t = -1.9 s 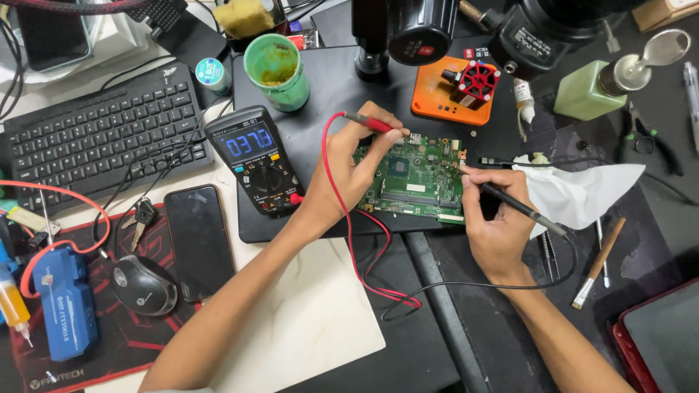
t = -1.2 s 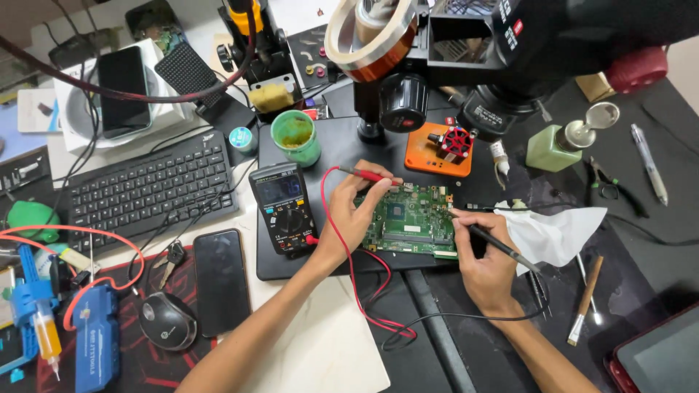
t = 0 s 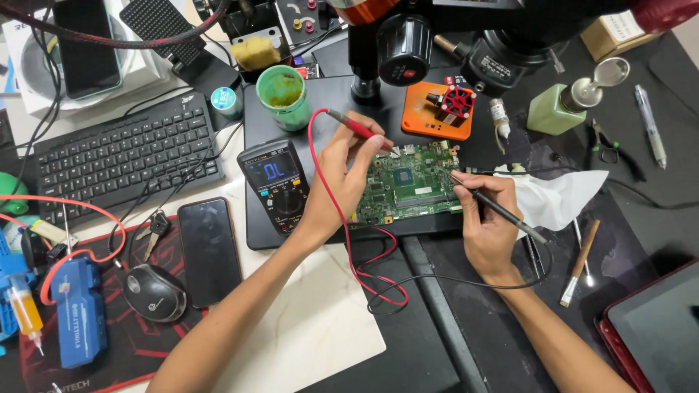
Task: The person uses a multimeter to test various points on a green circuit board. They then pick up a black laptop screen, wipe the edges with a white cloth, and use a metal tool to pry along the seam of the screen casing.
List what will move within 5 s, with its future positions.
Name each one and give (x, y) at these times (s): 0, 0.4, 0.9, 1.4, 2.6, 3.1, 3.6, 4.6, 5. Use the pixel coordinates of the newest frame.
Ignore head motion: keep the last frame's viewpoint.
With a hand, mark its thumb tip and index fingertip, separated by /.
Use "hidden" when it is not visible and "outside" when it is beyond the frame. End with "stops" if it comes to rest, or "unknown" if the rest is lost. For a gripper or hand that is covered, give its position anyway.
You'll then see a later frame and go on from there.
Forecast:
black multimeter probe: (501, 211) (500, 214) (462, 192) (438, 180) (436, 179) (435, 179) (431, 184) (432, 189) (418, 203)
right hand: (459, 190)/(471, 184) (457, 193)/(469, 187) (420, 183)/(434, 176) (403, 179)/(404, 172) (402, 179)/(405, 174) (402, 180)/(404, 174) (396, 181)/(397, 173) (394, 182)/(396, 173) (384, 202)/(389, 194)

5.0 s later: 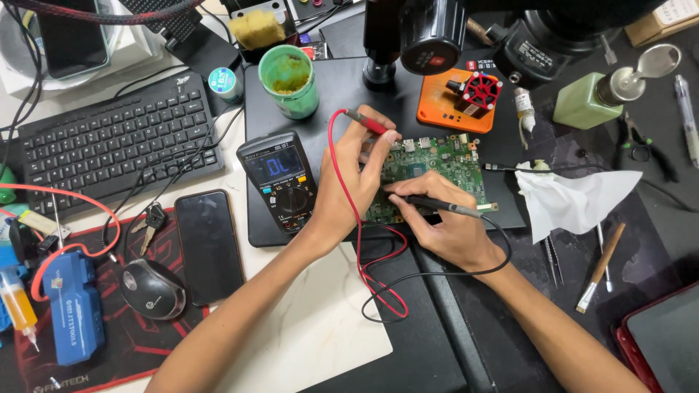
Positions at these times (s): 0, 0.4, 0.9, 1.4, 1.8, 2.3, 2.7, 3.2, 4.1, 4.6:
black multimeter probe: (435, 203) (433, 203) (434, 202) (433, 201) (434, 201) (446, 199) (443, 229) (437, 227) (438, 223) (436, 221)
right hand: (396, 200)/(403, 192) (396, 201)/(400, 192) (395, 200)/(398, 190) (396, 200)/(399, 189) (395, 200)/(399, 189) (404, 200)/(413, 190) (399, 223)/(405, 216) stops

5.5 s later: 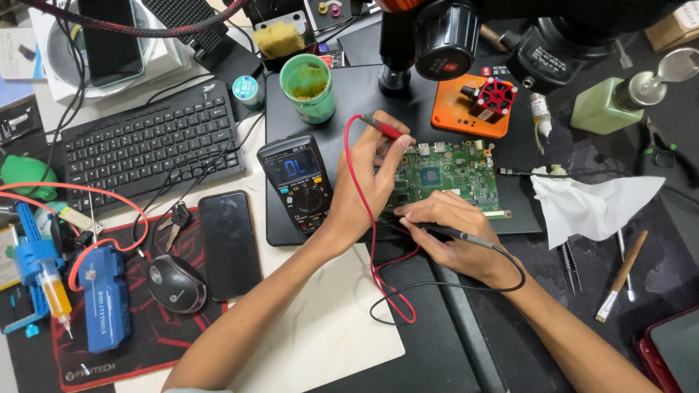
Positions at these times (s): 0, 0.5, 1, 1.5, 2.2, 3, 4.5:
black multimeter probe: (448, 231) (448, 237) (486, 215) (484, 223) (485, 217) stops
right hand: (407, 227)/(412, 219) (409, 234)/(410, 225) (442, 218)/(453, 210) (437, 222)/(445, 216) stops

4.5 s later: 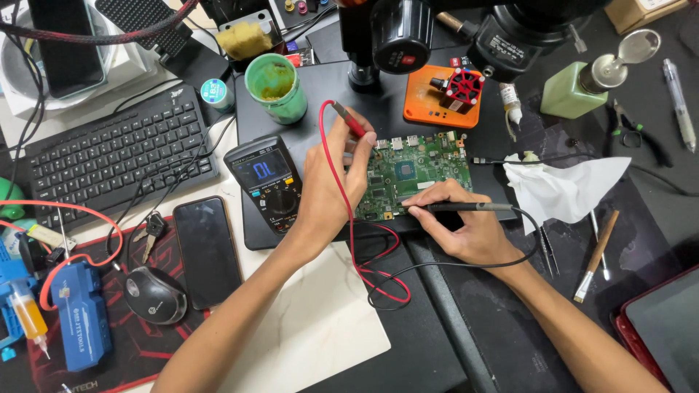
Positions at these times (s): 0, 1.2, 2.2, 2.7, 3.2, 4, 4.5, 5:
red multimeter probe: (353, 124) (355, 127) (374, 140) (374, 139) (377, 141) (378, 142) stops
black multimeter probe: (459, 206) (471, 205) (534, 194) (523, 188) (518, 188) stops
left hand: (371, 135)/(366, 130) (372, 137)/(368, 132) (396, 143)/(400, 139) (396, 144)/(398, 140) (399, 143)/(399, 141) stops
right hand: (416, 214)/(422, 206) (423, 214)/(430, 207) (481, 178)/(499, 171) (470, 180)/(484, 173) (468, 180)/(479, 172) stops

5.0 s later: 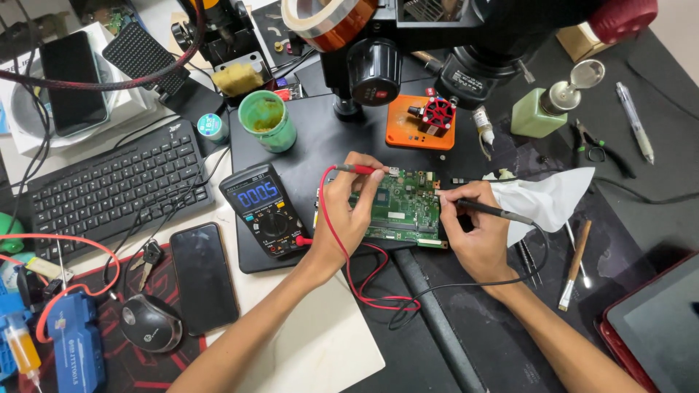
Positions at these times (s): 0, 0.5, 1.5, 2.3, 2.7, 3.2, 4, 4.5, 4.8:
red multimeter probe: (362, 169) (365, 169) (359, 243) (332, 183) (326, 259) (286, 269) (306, 289) stops
black multimeter probe: (486, 209) (486, 203) (364, 245) (337, 166) (327, 240) (290, 248) (338, 278) stops
black digital multimeter: (264, 211) (264, 211) (264, 211) (264, 211) (259, 215) (240, 209) (246, 207) (235, 206) (235, 206)
black USB cable: (535, 174) (535, 174) (535, 174) (535, 174) (535, 174) (535, 174) (535, 174) (493, 177) (524, 173)
left hand: (380, 172)/(379, 172) (381, 176)/(381, 173) (381, 271)/(388, 264) (197, 185)/(200, 178) (242, 195)/(234, 179) (229, 196)/(240, 177) (253, 212)/(229, 184) (331, 231)/(302, 165) (391, 249)/(386, 175)
right hand: (444, 202)/(451, 196) (444, 200)/(452, 193) (379, 271)/(369, 252) (330, 204)/(324, 164) (310, 267)/(312, 202) (279, 287)/(287, 223) (384, 265)/(374, 228) (488, 192)/(488, 177) (511, 184)/(521, 176)

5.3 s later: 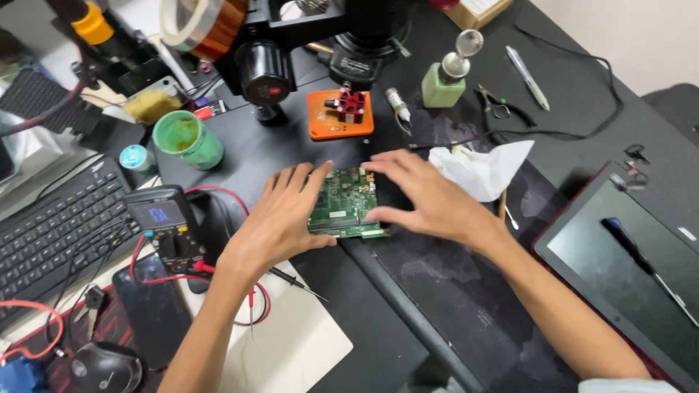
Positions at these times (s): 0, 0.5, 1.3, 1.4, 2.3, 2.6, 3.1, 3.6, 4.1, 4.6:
green circuit board: (339, 202) (367, 203) (315, 198) (312, 196) (454, 182) (613, 165) (609, 148) outside stops
small red fan module: (351, 104) (351, 104) (347, 95) (350, 91) (365, 97) stops
black laptop screen: (628, 262) (628, 262) (628, 262) (628, 262) (628, 262) (628, 262) (628, 262) (628, 262) (675, 278) outside
blue and black screwdriver: (644, 264) (644, 264) (644, 264) (644, 264) (644, 264) (644, 264) (644, 264) (642, 270) outside outside
left hand: (332, 248)/(330, 163) (344, 243)/(347, 165) (312, 236)/(303, 160) (310, 237)/(300, 161) (402, 231)/(387, 156) (551, 198)/(534, 120) (555, 168)/(544, 114) (567, 191)/(550, 175) (548, 227)/(532, 202) (567, 177)/(572, 177)
right hand: (373, 209)/(372, 163) (361, 253)/(359, 163) (340, 112)/(362, 87) (347, 103)/(364, 71) (534, 232)/(532, 203) (618, 239)/(626, 208) outside (631, 270)/(641, 257) outside outside

